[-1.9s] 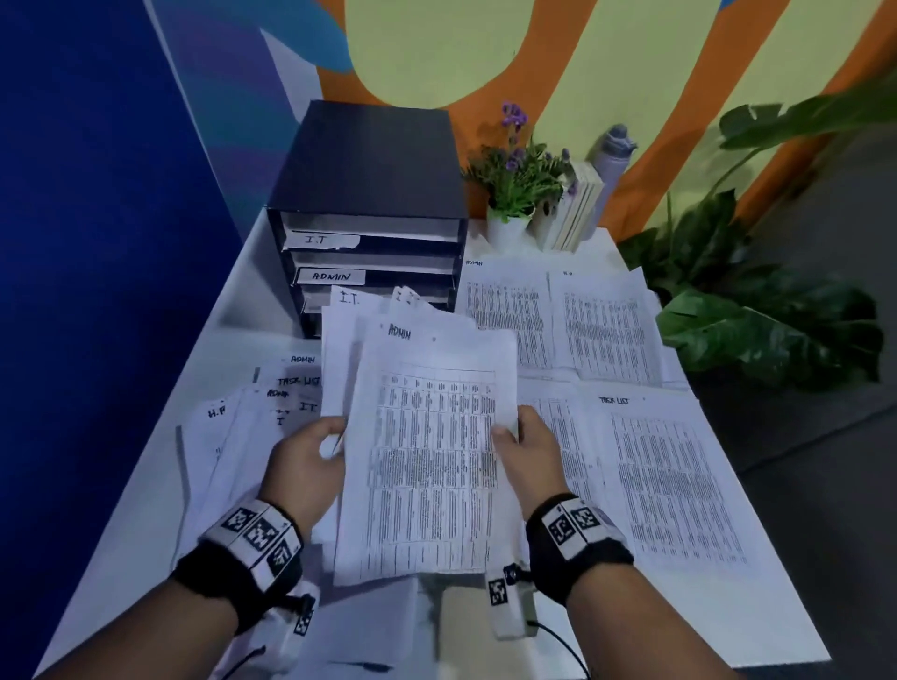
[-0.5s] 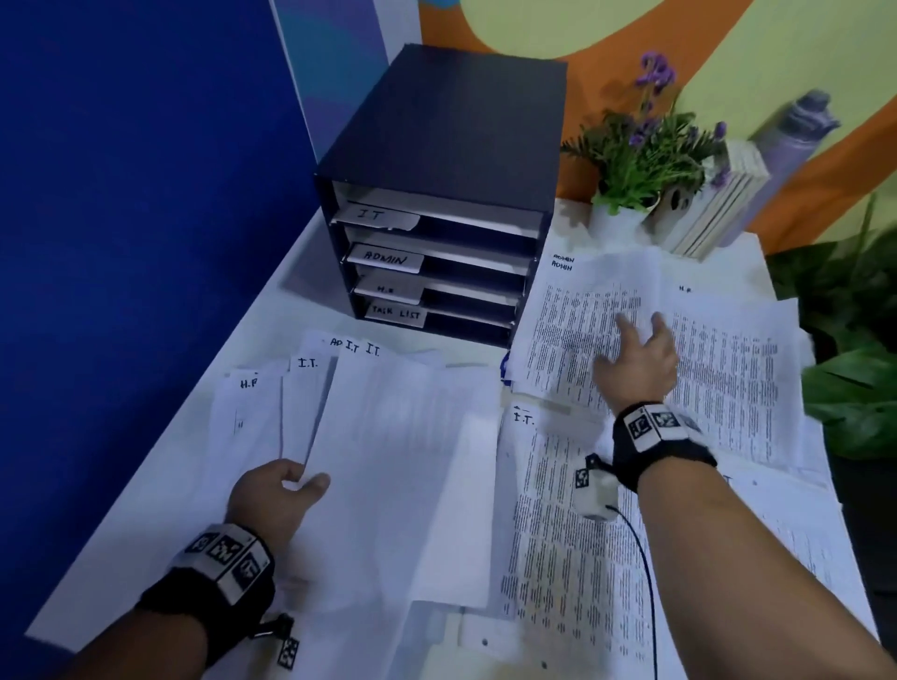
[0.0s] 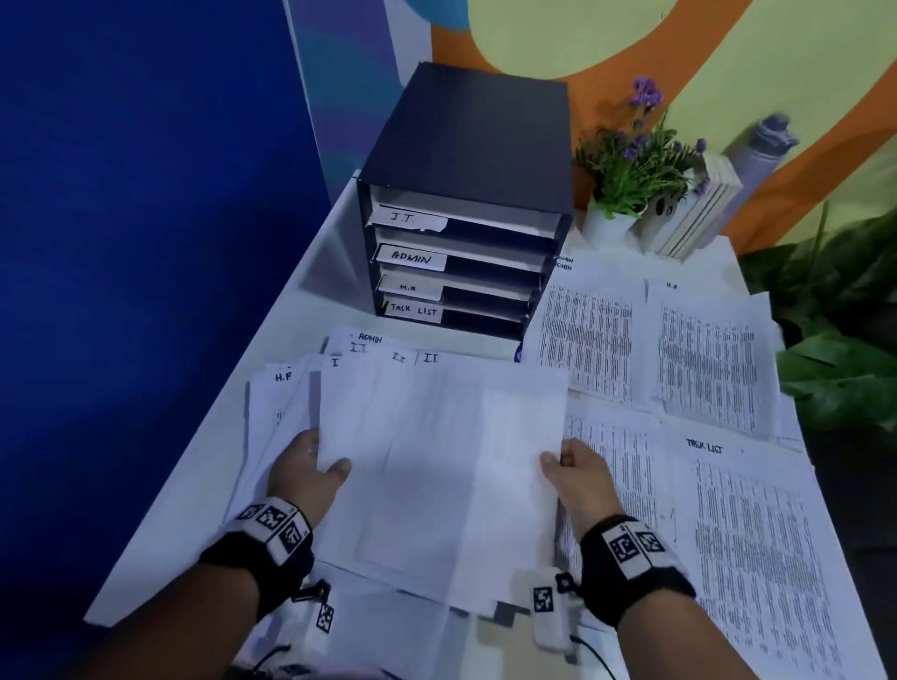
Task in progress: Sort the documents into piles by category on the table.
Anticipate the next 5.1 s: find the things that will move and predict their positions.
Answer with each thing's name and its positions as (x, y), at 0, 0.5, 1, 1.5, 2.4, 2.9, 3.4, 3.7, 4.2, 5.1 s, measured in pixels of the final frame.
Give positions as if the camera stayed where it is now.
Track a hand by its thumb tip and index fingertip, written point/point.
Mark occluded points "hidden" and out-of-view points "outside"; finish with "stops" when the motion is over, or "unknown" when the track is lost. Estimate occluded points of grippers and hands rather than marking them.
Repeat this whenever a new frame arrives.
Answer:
I.T. sheets, mostly blank: (442, 474) (432, 493) (398, 407) (460, 404) (583, 503) (590, 498) (590, 498) (590, 498) (590, 498) hidden
I.T. sheets with short text blocks: hidden hidden hidden hidden (392, 513) (397, 486) (414, 485) (438, 476) (431, 472) (578, 501)
left hand: (347, 462)/(331, 434) (353, 471)/(354, 448) (325, 371)/(305, 353) (370, 384)/(365, 356) (346, 524)/(291, 438) (301, 458)/(291, 431) (318, 474)/(317, 447) (340, 467)/(343, 459) (333, 456)/(335, 433) (360, 505)/(303, 430)
right hand: (542, 458)/(552, 468) (522, 470)/(560, 449) (479, 443)/(524, 389) (541, 441)/(562, 408) (547, 497)/(557, 466) (484, 483)/(501, 437) (511, 491)/(509, 479) (522, 491)/(518, 499) (525, 492)/(516, 480) (564, 518)/(573, 473)

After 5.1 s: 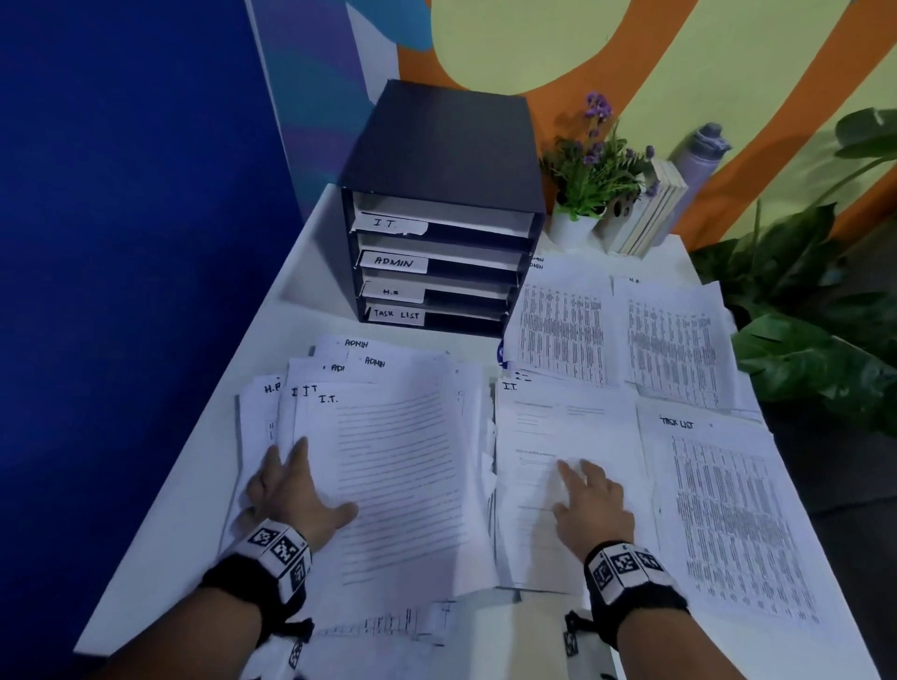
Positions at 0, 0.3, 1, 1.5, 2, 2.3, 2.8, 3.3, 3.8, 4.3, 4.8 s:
I.T. sheets with short text blocks: (568, 484) (587, 482) (587, 482) (587, 482) (587, 482) (587, 482) (587, 482) (587, 482) hidden hidden hidden
I.T. sheets with lines of text: (397, 491) (414, 505) (425, 505) (421, 494) (422, 506) (418, 508) (420, 466) (467, 443) (583, 503) (583, 479) (583, 479)
ADMIN table sheets: hidden hidden hidden hidden hidden hidden hidden (415, 556) (415, 556) (425, 496) (453, 475)
left hand: (361, 504)/(297, 436) (382, 514)/(330, 452) (313, 464)/(313, 455) (325, 464)/(310, 439) (339, 472)/(334, 443) (336, 466)/(341, 444) (317, 416)/(325, 408) (385, 434)/(369, 387) (388, 505)/(340, 445) (376, 533)/(333, 452) (359, 474)/(350, 453)
right hand: (557, 499)/(561, 457) (479, 461)/(491, 453) (499, 499)/(507, 501) (500, 485)/(490, 481) (481, 486)/(487, 486) (492, 496)/(504, 469) (488, 457)/(503, 423) (520, 456)/(532, 418) (626, 509)/(636, 454) (494, 461)/(506, 448) (519, 487)/(514, 476)

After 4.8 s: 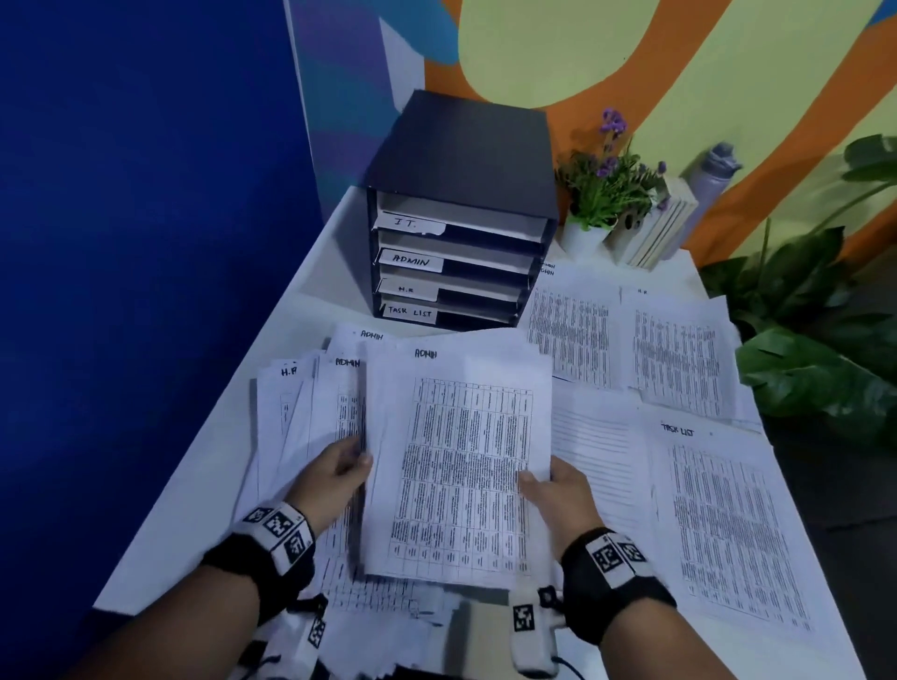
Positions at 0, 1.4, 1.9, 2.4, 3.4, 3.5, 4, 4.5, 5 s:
ADMIN table sheets: (460, 460) (616, 370) (580, 321) (567, 324) (567, 324) (567, 324) (567, 324) hidden hidden
ADMIN table sheets: hidden (397, 462) (397, 462) (441, 475) (398, 516) (402, 513) (435, 463) (567, 392) (602, 323)
left hand: (369, 457)/(362, 438) (380, 442)/(343, 395) (376, 465)/(318, 399) (377, 451)/(373, 432) (303, 460)/(292, 432) (303, 455)/(302, 448) (371, 420)/(375, 405) (378, 432)/(347, 393) (378, 464)/(321, 408)
right hand: (521, 479)/(517, 469) (661, 443)/(675, 423) (630, 364)/(646, 341) (490, 444)/(503, 427) (463, 502)/(485, 493) (466, 501)/(486, 491) (501, 441)/(510, 417) (610, 469)/(616, 456) (650, 380)/(649, 373)

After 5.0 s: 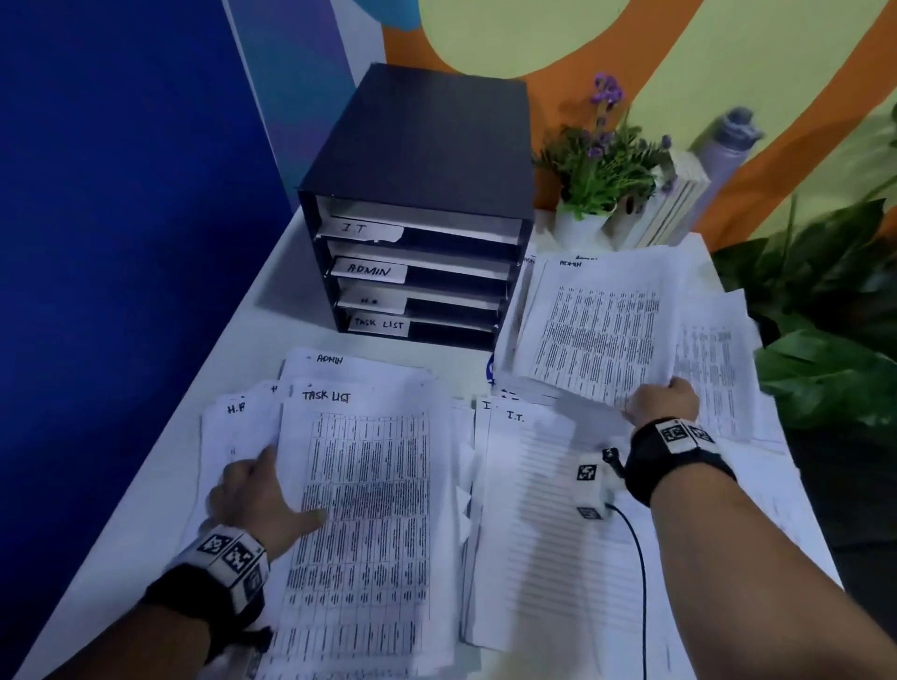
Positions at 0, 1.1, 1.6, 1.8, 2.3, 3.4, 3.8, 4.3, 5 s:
ADMIN table sheets: (596, 329) (564, 329) stops
TASK LIST sheets: (364, 512) (408, 507) (396, 537) (392, 543) (350, 446) (752, 557) (737, 550) stops
TASK LIST sheets: hidden hidden hidden hidden (331, 564) (331, 564) (331, 564) (369, 572) (421, 505)
left hand: (333, 513)/(270, 447) (271, 504)/(267, 477) (254, 470)/(263, 455) (267, 472)/(279, 446) (260, 408)/(242, 387) (386, 510)/(356, 453) (334, 518)/(271, 469) (353, 558)/(317, 494) (303, 506)/(312, 481)
right hand: (651, 399)/(650, 389) (497, 501)/(504, 517) (483, 524)/(478, 517) (480, 527)/(483, 514) (432, 496)/(452, 451) (703, 574)/(713, 528) (635, 534)/(639, 496) (429, 553)/(452, 515) (502, 519)/(503, 521)

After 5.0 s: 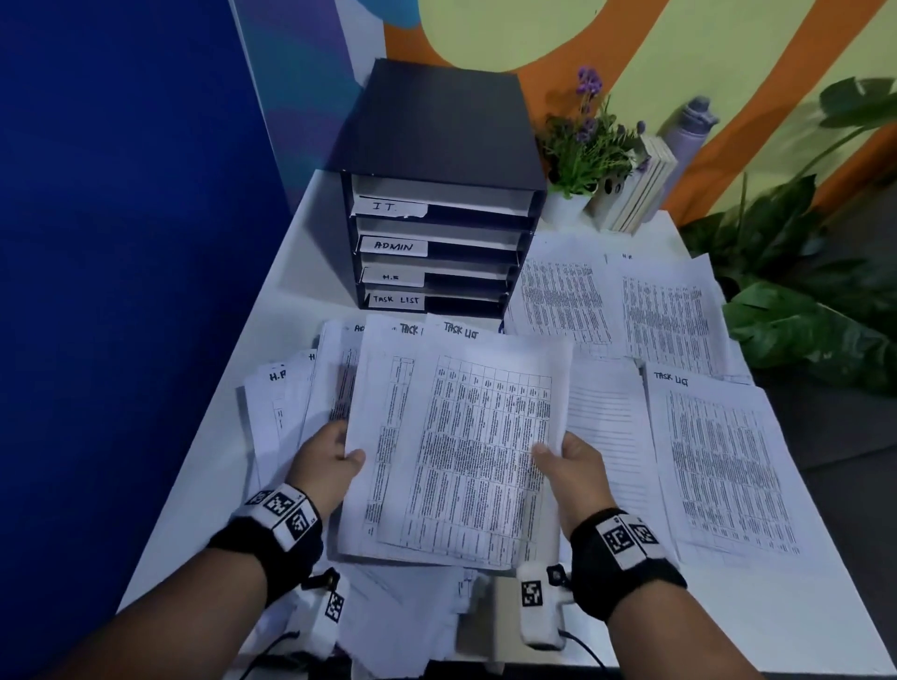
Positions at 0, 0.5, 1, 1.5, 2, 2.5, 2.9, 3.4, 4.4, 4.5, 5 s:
TASK LIST sheets: (462, 446) (476, 491) (480, 479) (667, 426) (730, 473) (755, 476) stops
I.T. sheets with bulleted text: hidden (358, 516) (368, 513) (514, 409) (622, 416) (649, 433) (646, 455) (613, 451) (627, 432) stops
ADMIN table sheets: (336, 379) (336, 379) (336, 379) (336, 379) (336, 379) (336, 379) (336, 379) (336, 379) (457, 426) (455, 424) (472, 421)
left hand: (362, 452)/(368, 430) (368, 493)/(339, 428) (358, 470)/(355, 443) (421, 401)/(410, 389) (506, 411)/(488, 398) (516, 403)/(503, 397) (540, 426)/(517, 404) (416, 434)/(383, 399) (378, 434)/(371, 433) (382, 438)/(384, 421) (381, 409)/(369, 396)
right hand: (535, 449)/(535, 451) (544, 479)/(545, 470) (550, 471)/(544, 459) (770, 427)/(770, 386) (729, 415)/(755, 388) (673, 435)/(681, 449) (665, 439)/(660, 414) (590, 450)/(577, 433) (516, 431)/(516, 421) (511, 428)/(521, 406) (549, 435)/(545, 431)

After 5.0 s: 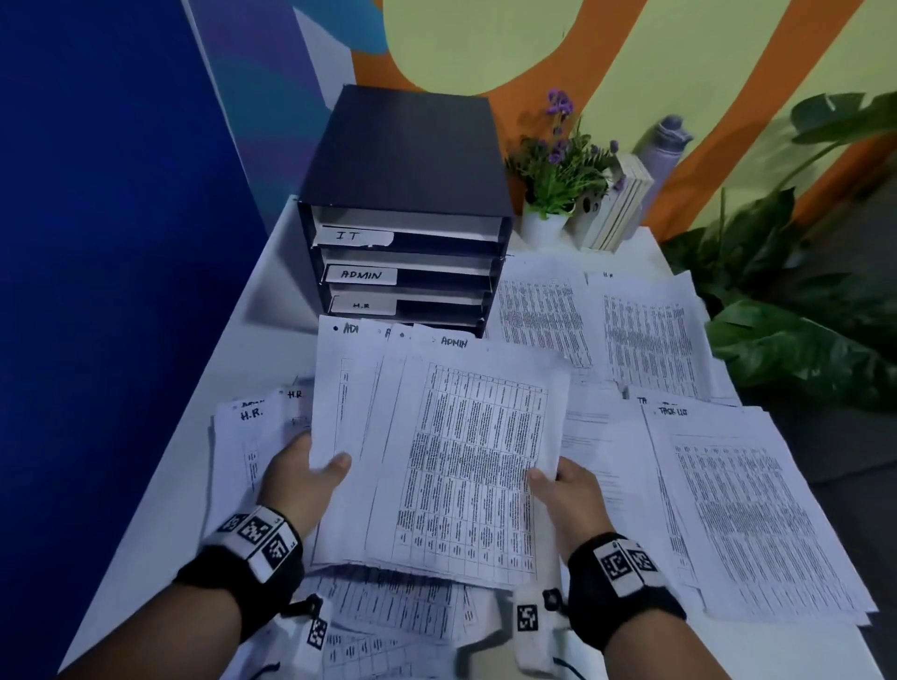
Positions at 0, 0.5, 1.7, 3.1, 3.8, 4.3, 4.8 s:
ADMIN table sheets: (448, 456) (462, 419) (544, 313) stops
H.R. table sheets: hidden (422, 585) (422, 585) (446, 528) (483, 520) (547, 504) (522, 504)
TASK LIST sheets: hidden hidden hidden (321, 486) (338, 492) (397, 476) (406, 515)
left hand: (344, 451)/(333, 436) (393, 425)/(396, 402) (326, 499)/(312, 461) (345, 553)/(326, 514) (347, 516)/(343, 504) (388, 477)/(384, 459) (417, 474)/(426, 481)
right hand: (527, 471)/(522, 467) (538, 427)/(542, 408) (590, 361)/(589, 349) (517, 518)/(517, 526) (545, 512)/(556, 517) (611, 505)/(625, 507) (590, 514)/(583, 502)

